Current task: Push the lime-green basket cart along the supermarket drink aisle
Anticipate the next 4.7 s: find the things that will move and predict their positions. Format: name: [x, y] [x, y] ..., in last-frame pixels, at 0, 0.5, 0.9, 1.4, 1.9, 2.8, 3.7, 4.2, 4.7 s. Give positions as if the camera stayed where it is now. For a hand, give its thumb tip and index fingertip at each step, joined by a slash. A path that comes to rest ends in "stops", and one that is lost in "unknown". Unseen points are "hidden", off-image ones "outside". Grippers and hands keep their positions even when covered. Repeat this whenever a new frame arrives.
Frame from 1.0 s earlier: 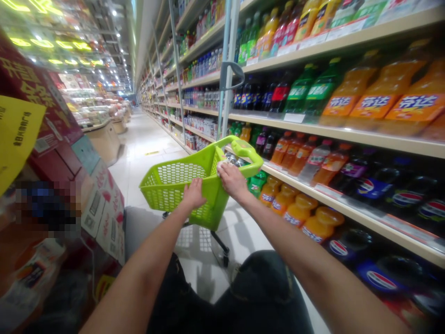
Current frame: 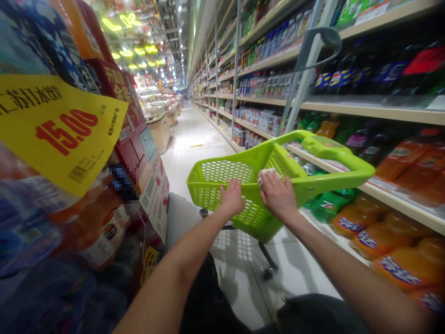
small crumpled white cloth: [267, 177] [278, 180] [251, 182] [226, 180] [209, 180] [218, 181] [231, 180] [251, 180] [264, 179]
left hand: [244, 198]/[243, 180] [280, 185]/[275, 174] [250, 188]/[250, 176] [225, 188]/[227, 178] [210, 187]/[211, 177] [214, 188]/[217, 179] [230, 189]/[232, 178] [250, 190]/[253, 178] [260, 190]/[265, 177]
right hand: [263, 188]/[263, 174] [285, 185]/[285, 172] [277, 190]/[276, 178] [270, 195]/[270, 180] [273, 197]/[273, 181] [275, 197]/[276, 181] unknown

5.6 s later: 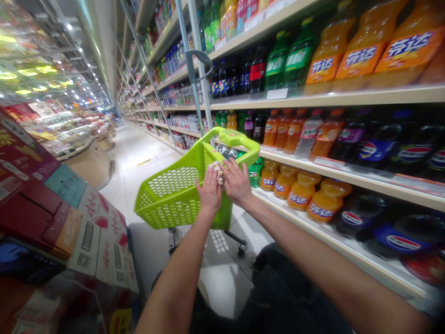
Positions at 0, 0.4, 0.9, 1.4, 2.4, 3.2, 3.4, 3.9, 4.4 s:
small crumpled white cloth: [216, 173] [213, 177] [213, 193] [216, 207] [218, 197] [206, 199] [195, 193] [188, 206] [185, 214]
left hand: [217, 184]/[217, 170] [211, 188]/[209, 175] [214, 198]/[210, 188] [220, 208]/[220, 197] [205, 225]/[203, 212] [199, 228]/[195, 209] [193, 228]/[189, 210] [186, 232]/[181, 213] [177, 236]/[172, 217]
right hand: [226, 179]/[219, 166] [217, 185]/[213, 172] [219, 195]/[214, 184] [217, 216]/[210, 197] [221, 207]/[211, 202] [210, 210]/[198, 204] [199, 204]/[189, 198] [193, 217]/[182, 212] [188, 221]/[179, 217]

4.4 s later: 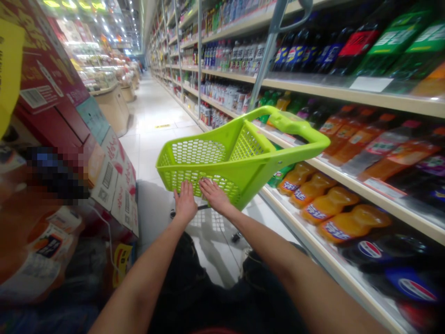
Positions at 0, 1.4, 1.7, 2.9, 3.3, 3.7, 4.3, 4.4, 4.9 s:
small crumpled white cloth: [205, 185] [173, 183] [163, 176] [187, 172] [198, 180] [208, 177] [226, 175] [229, 180] [246, 161]
left hand: [192, 202]/[191, 183] [164, 206]/[159, 189] [163, 204]/[158, 186] [175, 196]/[174, 177] [184, 192]/[184, 175] [192, 194]/[193, 176] [206, 195]/[207, 175] [208, 196]/[210, 177] [224, 192]/[226, 171]
right hand: [207, 192]/[198, 185] [171, 192]/[166, 188] [163, 184]/[157, 180] [188, 183]/[179, 175] [201, 189]/[192, 183] [208, 187]/[200, 180] [226, 186]/[217, 178] [229, 190]/[221, 183] [245, 175]/[236, 165]

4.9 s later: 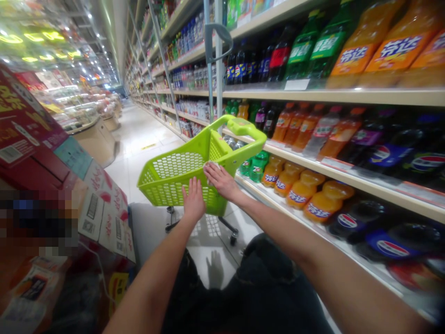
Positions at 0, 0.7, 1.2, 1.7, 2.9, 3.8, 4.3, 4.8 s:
lime-green basket cart: [200, 172] [198, 171] [198, 174] [194, 184] [193, 189] [197, 189] [200, 190] [202, 190]
small crumpled white cloth: [211, 169] [227, 170] [235, 165] [240, 161] [257, 154] [231, 169] [236, 166] [243, 164]
left hand: [200, 200]/[198, 181] [214, 192]/[214, 172] [202, 190]/[198, 168] [200, 198]/[199, 176] [222, 207]/[216, 177] [215, 207]/[207, 183] [214, 211]/[208, 185] [212, 212]/[208, 186]
right hand: [213, 181]/[203, 174] [230, 180]/[220, 173] [238, 176]/[227, 167] [241, 178]/[230, 166] [253, 167]/[246, 153] [222, 185]/[222, 169] [228, 178]/[226, 165] [236, 175]/[233, 162]

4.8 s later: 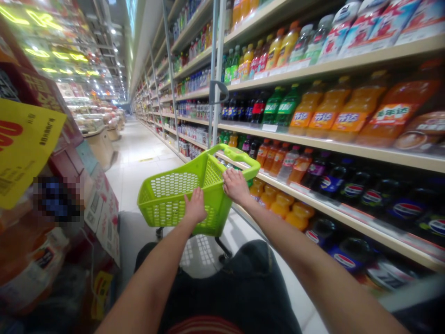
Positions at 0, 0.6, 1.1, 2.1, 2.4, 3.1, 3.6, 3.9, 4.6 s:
small crumpled white cloth: [229, 175] [231, 172] [253, 155] [222, 177] [237, 170] [230, 171] [235, 169] [214, 179] [211, 183]
left hand: [203, 210]/[202, 190] [200, 210]/[200, 190] [202, 213]/[200, 191] [203, 214]/[200, 192] [201, 212]/[199, 191] [200, 212]/[197, 191] [190, 211]/[187, 192] [192, 212]/[189, 192] [196, 215]/[196, 194]
right hand: [224, 182]/[222, 173] [225, 182]/[224, 172] [244, 165]/[240, 159] [216, 185]/[215, 179] [228, 175]/[228, 171] [222, 181]/[221, 174] [224, 181]/[224, 173] [210, 190]/[207, 182] [207, 189]/[204, 181]

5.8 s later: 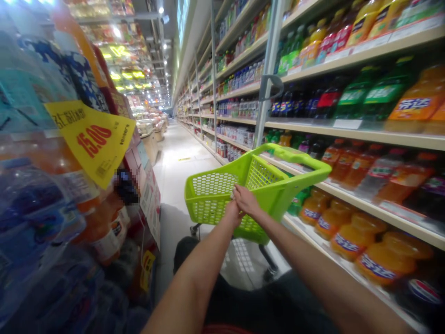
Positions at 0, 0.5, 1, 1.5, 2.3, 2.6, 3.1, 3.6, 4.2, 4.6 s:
small crumpled white cloth: [234, 193] [227, 196] [208, 184] [246, 192] [242, 193] [226, 196] [221, 195] [219, 196] [217, 198] [210, 200]
left hand: [240, 195]/[242, 198] [230, 192]/[229, 193] [219, 181]/[213, 177] [249, 201]/[243, 187] [240, 197]/[242, 189] [226, 199]/[228, 191] [220, 199]/[221, 190] [219, 201]/[220, 192] [215, 203]/[218, 193] [208, 204]/[211, 194]
right hand: [234, 190]/[232, 185] [233, 189]/[231, 185] [251, 193]/[250, 184] [256, 202]/[254, 186] [261, 205]/[257, 189] [253, 205]/[249, 191] [247, 206]/[243, 192] [247, 210]/[244, 195] [234, 211]/[231, 196] [235, 211]/[231, 197]

